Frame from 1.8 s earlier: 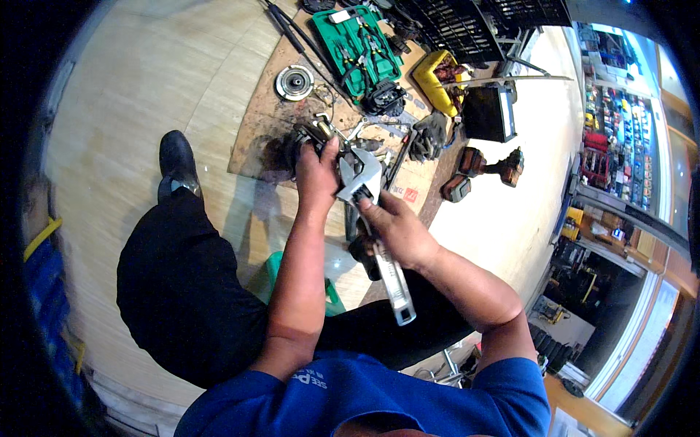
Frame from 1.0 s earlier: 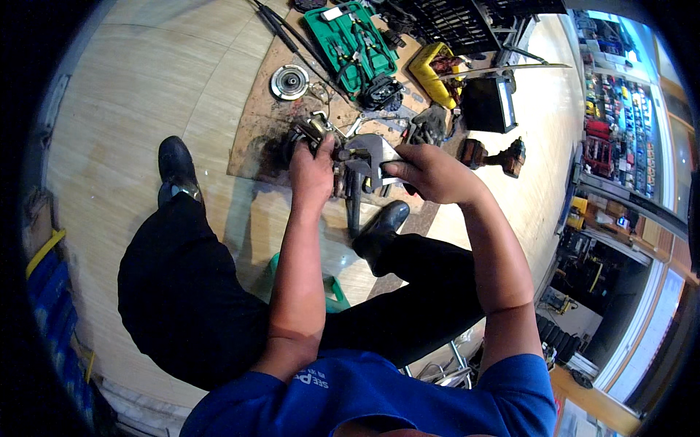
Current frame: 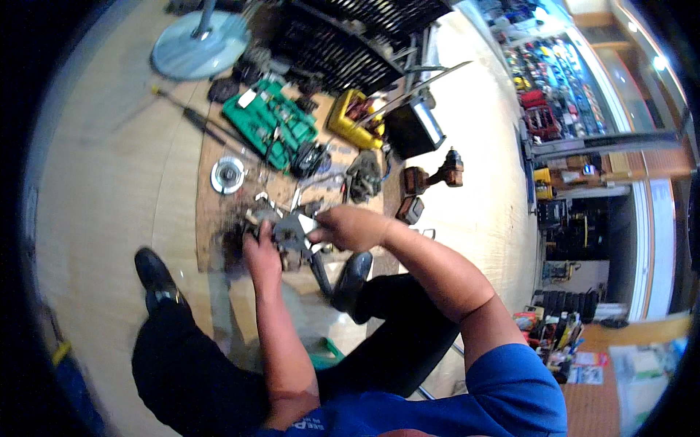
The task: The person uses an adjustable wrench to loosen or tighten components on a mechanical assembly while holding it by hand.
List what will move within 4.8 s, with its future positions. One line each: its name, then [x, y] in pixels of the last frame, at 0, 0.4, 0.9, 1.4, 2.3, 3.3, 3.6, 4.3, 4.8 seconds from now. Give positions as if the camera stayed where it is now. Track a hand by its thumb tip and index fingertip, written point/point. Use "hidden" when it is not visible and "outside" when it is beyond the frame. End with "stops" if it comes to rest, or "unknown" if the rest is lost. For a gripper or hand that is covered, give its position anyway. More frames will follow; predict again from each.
large silver adjustable wrench: [323, 238] [334, 257] [325, 283] [373, 206] [333, 233] [329, 285] [352, 244] [337, 230] [335, 229]
left hand: [266, 222]/[263, 227] [269, 218]/[266, 220] [266, 217]/[270, 217] [275, 216]/[270, 220] [278, 217]/[271, 222] [276, 215]/[277, 220] [280, 217]/[273, 219] stops
right hand: [311, 239]/[324, 232] [311, 254]/[319, 255] [302, 272]/[309, 278] [353, 192]/[356, 205] [320, 238]/[334, 230] [307, 265]/[315, 279] [335, 236]/[344, 245] [324, 235]/[337, 232] [321, 236]/[337, 227]

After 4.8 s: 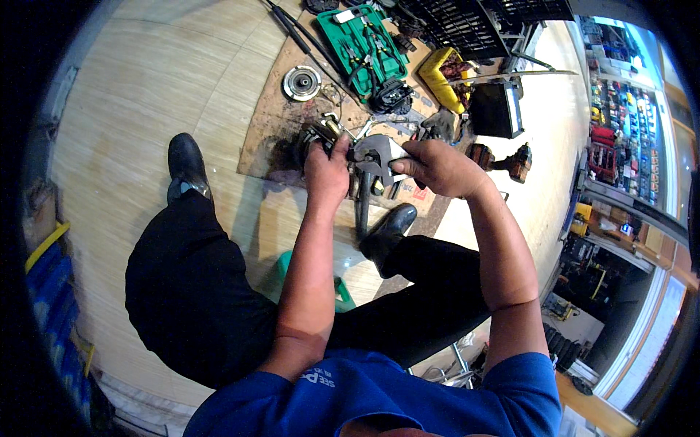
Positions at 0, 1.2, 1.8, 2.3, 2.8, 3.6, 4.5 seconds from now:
large silver adjustable wrench: [407, 166] [389, 219] [412, 175] [408, 169] [406, 171] [414, 194] [409, 164]
right hand: [392, 168]/[407, 165] [374, 196]/[373, 207] [400, 174]/[410, 175] [394, 167]/[403, 165] [393, 172]/[404, 173] [400, 188]/[406, 192] [398, 165]/[408, 159]

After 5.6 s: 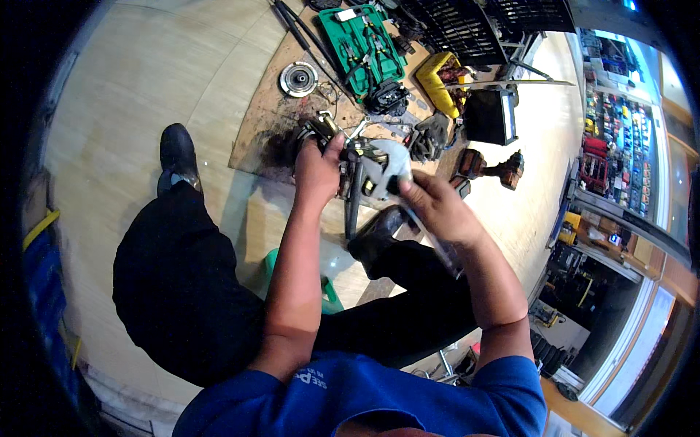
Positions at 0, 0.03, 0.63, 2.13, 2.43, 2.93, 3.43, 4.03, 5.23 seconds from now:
large silver adjustable wrench: [411, 199] [413, 192] [403, 175] [396, 212] [413, 183] [404, 172] [403, 168] [404, 167] [387, 222]
right hand: [392, 187]/[387, 195] [398, 182]/[395, 189] [392, 174]/[404, 174] [384, 189]/[384, 203] [401, 178]/[412, 187] [390, 170]/[404, 175] [388, 165]/[402, 167] [389, 165]/[400, 166] [377, 196]/[373, 215]

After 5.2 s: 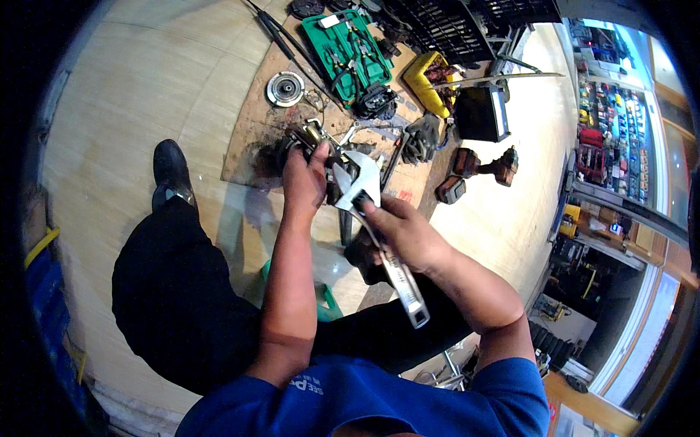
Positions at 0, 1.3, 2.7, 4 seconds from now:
large silver adjustable wrench: [377, 227] [392, 176] [368, 238] [392, 175]
right hand: [366, 202]/[363, 221] [374, 176]/[385, 176] [353, 201]/[350, 218] [378, 173]/[390, 176]

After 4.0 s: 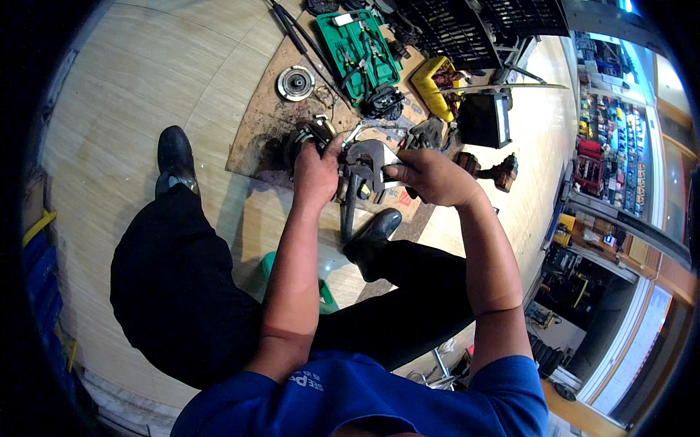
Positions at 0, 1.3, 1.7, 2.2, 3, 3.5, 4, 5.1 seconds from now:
large silver adjustable wrench: [400, 174] [407, 204] [407, 178] [402, 172] [400, 169] [397, 181] [382, 226] [402, 177]
right hand: [388, 171]/[398, 175] [403, 178]/[391, 194] [395, 175]/[403, 185] [388, 169]/[399, 180] [385, 167]/[400, 175] [382, 176]/[395, 191] [374, 199]/[366, 209] [391, 176]/[398, 182]

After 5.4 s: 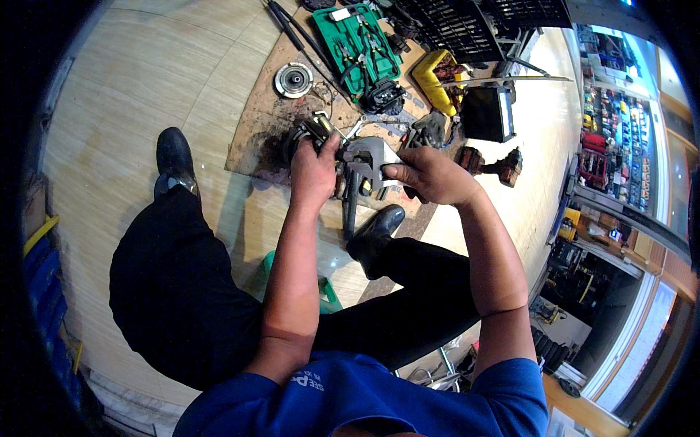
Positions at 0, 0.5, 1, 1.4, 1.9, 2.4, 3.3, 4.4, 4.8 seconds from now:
large silver adjustable wrench: [400, 172] [397, 173] [373, 235] [415, 183] [402, 176] [401, 170] [385, 230] [402, 172] [402, 176]
right hand: [385, 171]/[395, 176] [381, 173]/[394, 180] [359, 199]/[357, 215] [403, 174]/[401, 181] [392, 174]/[402, 182] [387, 170]/[398, 177] [382, 204]/[369, 210] [389, 169]/[407, 178] [389, 172]/[405, 186]

